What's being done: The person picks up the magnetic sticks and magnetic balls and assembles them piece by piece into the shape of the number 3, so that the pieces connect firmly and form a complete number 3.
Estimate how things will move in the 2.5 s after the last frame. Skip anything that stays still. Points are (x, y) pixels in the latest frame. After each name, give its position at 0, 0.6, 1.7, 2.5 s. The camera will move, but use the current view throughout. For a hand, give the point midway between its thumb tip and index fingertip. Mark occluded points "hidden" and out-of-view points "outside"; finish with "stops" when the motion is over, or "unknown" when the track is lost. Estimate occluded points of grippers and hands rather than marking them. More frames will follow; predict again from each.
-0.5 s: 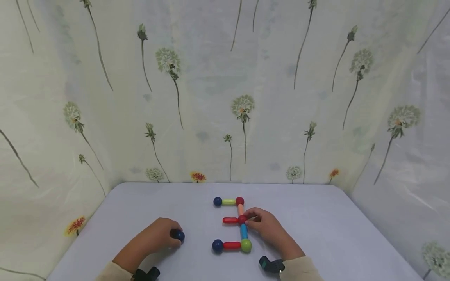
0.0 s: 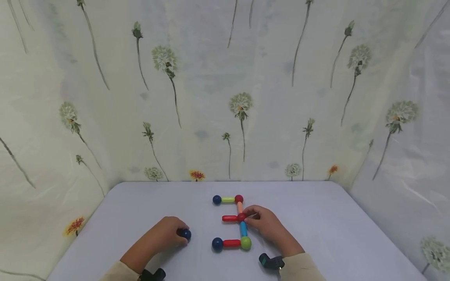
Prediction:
dark blue magnetic ball: (186, 234) (197, 233) (212, 218) (217, 218)
left hand: (198, 233) (209, 231) (223, 217) (228, 217)

